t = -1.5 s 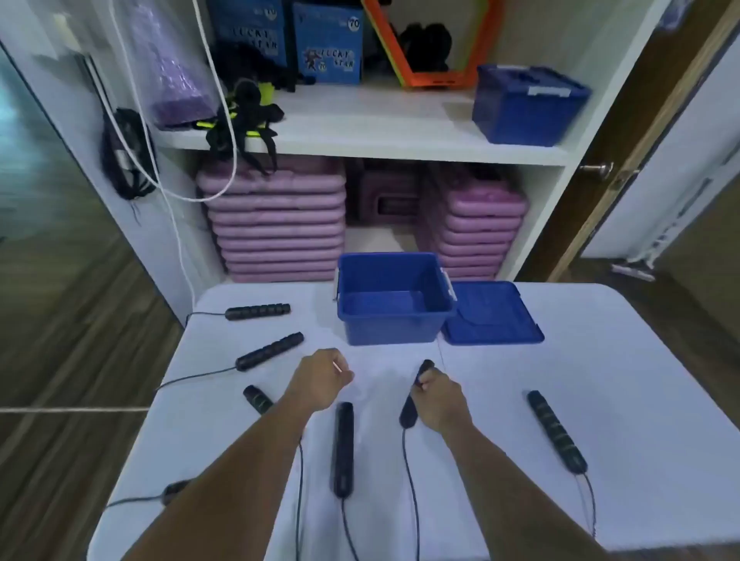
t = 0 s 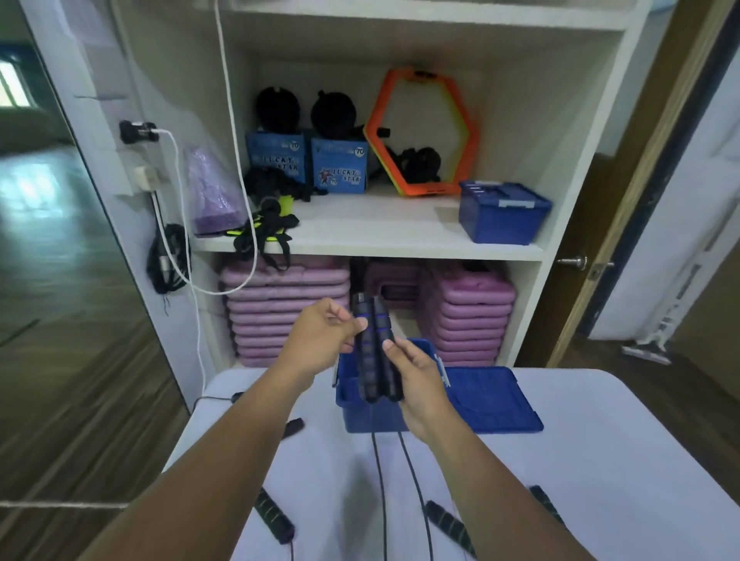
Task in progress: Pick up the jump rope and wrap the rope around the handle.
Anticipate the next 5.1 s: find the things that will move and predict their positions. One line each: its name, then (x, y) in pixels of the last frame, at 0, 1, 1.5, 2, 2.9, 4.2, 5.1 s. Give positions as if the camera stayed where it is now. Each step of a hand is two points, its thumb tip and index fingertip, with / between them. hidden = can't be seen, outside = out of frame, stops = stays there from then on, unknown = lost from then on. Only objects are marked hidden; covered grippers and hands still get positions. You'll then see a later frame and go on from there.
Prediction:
black jump rope with blue-striped handles: (377, 349) (402, 329) (393, 334) (325, 256) (357, 277) (364, 239) (414, 284)
left hand: (363, 321)/(347, 324) (364, 328)/(406, 273) (371, 320)/(386, 292) (344, 289)/(344, 285) (363, 303)/(350, 277) (355, 269)/(345, 227) (388, 333)/(377, 269)
right hand: (383, 343)/(376, 336) (390, 321)/(391, 316) (400, 336)/(390, 342) (437, 301)/(431, 319) (420, 310)/(428, 321) (410, 308)/(400, 310) (427, 285)/(425, 289)

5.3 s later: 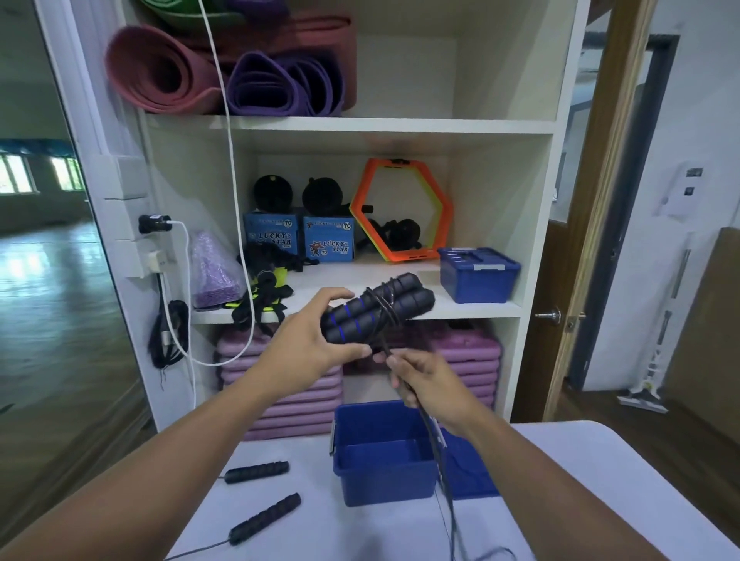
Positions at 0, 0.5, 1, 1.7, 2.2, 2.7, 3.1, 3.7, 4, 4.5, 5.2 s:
black jump rope with blue-striped handles: (376, 310) (347, 308) (381, 359) (365, 300) (346, 331) (407, 382) (392, 346) (339, 320) (385, 371) (395, 345) (320, 333)
left hand: (370, 352)/(357, 300) (336, 335)/(334, 282) (353, 389)/(349, 344) (362, 339)/(327, 303) (333, 361)/(313, 330) (383, 414)/(370, 358) (367, 373)/(356, 335) (335, 343)/(319, 319) (365, 392)/(366, 349) (366, 371)/(359, 330) (321, 348)/(303, 324)
right hand: (391, 358)/(376, 363) (381, 354)/(376, 363) (382, 317)/(384, 325) (376, 359)/(365, 367) (387, 338)/(386, 350) (386, 324)/(386, 326) (399, 372)/(402, 384) (381, 362)/(386, 378) (380, 331)/(378, 336) (406, 355)/(406, 362) (372, 376)/(378, 386)

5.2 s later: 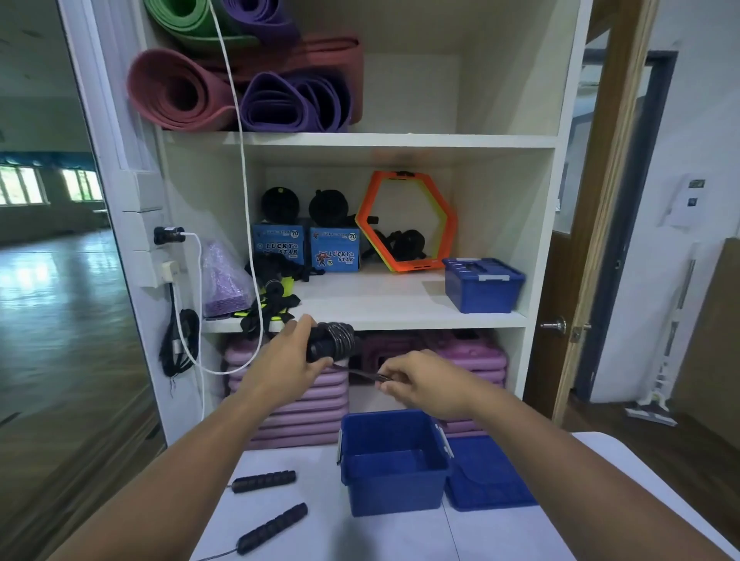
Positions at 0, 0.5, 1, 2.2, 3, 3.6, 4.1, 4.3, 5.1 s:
black jump rope with blue-striped handles: (331, 341) (383, 391) (362, 370) (331, 385) (349, 397) (347, 380) (360, 381) (362, 381) (350, 374)
left hand: (331, 356)/(315, 333) (363, 409)/(361, 373) (339, 385)/(342, 334) (352, 376)/(352, 348) (365, 415)/(375, 370) (359, 401)/(348, 370) (357, 374)/(351, 383) (357, 372)/(356, 383) (331, 369)/(327, 378)
right hand: (382, 384)/(388, 393) (378, 338)/(378, 342) (371, 334)/(384, 359) (384, 330)/(400, 345) (379, 360)/(376, 360) (360, 347)/(350, 341) (359, 361)/(356, 348) (364, 363)/(358, 345) (361, 359)/(364, 354)

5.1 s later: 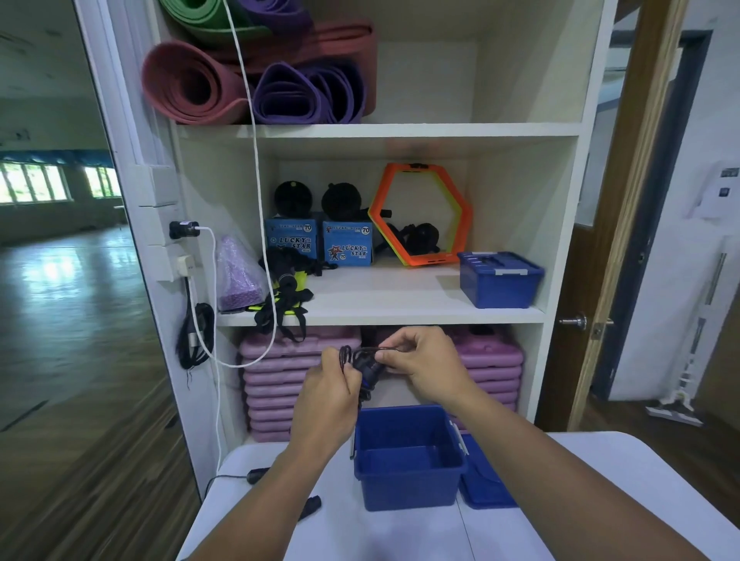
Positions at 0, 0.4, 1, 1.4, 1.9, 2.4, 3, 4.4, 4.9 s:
black jump rope with blue-striped handles: (364, 370) (353, 357) (357, 365) (350, 364) (370, 364) (365, 370) (349, 356) (367, 367) (373, 372)
left hand: (345, 365)/(340, 374) (332, 345)/(327, 350) (343, 331)/(357, 332) (358, 348)/(343, 305) (381, 373)/(376, 348) (378, 360)/(373, 327) (356, 340)/(339, 337) (362, 348)/(364, 324) (352, 332)/(366, 308)
right hand: (376, 355)/(379, 350) (370, 350)/(364, 355) (376, 328)/(360, 345) (370, 331)/(371, 350) (400, 312)/(382, 322) (387, 314)/(375, 327) (382, 336)/(374, 349) (373, 323)/(399, 330) (386, 320)/(411, 326)

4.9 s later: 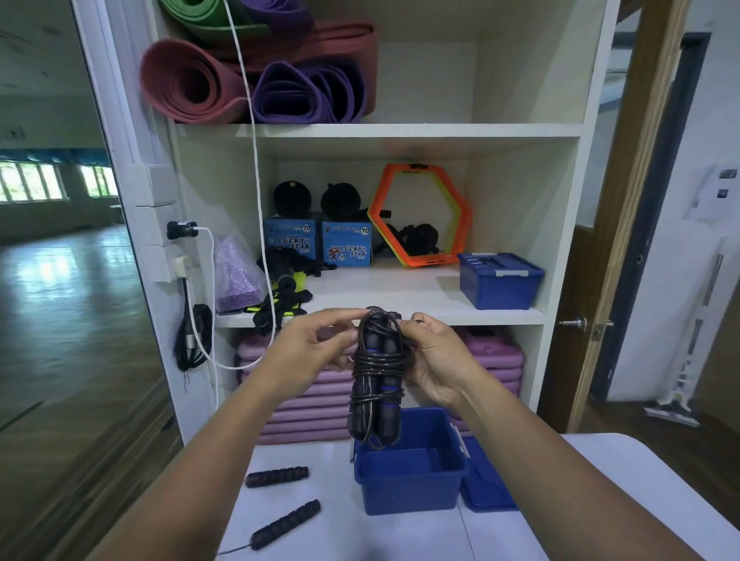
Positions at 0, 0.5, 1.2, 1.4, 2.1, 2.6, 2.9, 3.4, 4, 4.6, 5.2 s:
black jump rope with blue-striped handles: (377, 376) (375, 375) (375, 371) (374, 372) (374, 363) (378, 376) (369, 377) (350, 380) (348, 375) (347, 371) (344, 385)
left hand: (355, 335)/(370, 311) (352, 337)/(355, 328) (351, 330)/(350, 322) (351, 334)/(357, 331) (376, 334)/(355, 314) (375, 337)/(380, 328) (377, 341)/(371, 327) (365, 352)/(366, 332) (356, 338)/(348, 327) (356, 338)/(338, 346) (357, 358)/(343, 369)
right hand: (390, 323)/(415, 329) (381, 323)/(407, 328) (380, 320)/(408, 329) (381, 321)/(411, 331) (380, 310)/(405, 324) (380, 321)/(404, 336) (375, 322)/(401, 337) (376, 324)/(388, 332) (367, 317)/(389, 326) (359, 300)/(372, 296) (352, 315)/(358, 322)

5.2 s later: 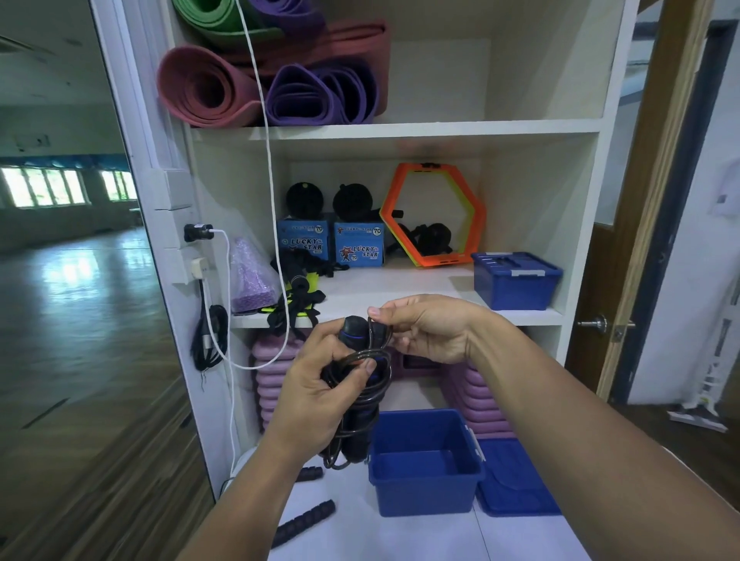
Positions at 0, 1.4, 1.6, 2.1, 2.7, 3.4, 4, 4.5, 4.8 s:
black jump rope with blue-striped handles: (360, 387) (360, 388) (351, 380) (339, 375) (337, 362) (354, 360) (332, 363) (347, 388) (369, 397)
left hand: (372, 361)/(359, 372) (367, 344)/(360, 347) (353, 331)/(347, 333) (336, 321)/(317, 343) (334, 317)/(332, 305) (355, 314)/(342, 327) (319, 329)/(318, 301) (335, 391)/(335, 370) (361, 401)/(354, 390)
right hand: (367, 317)/(373, 325) (376, 341)/(377, 341) (379, 341)/(379, 342) (347, 338)/(354, 342) (336, 325)/(331, 320) (355, 324)/(349, 322) (334, 367)/(344, 331) (349, 389)/(365, 380) (372, 409)/(380, 396)

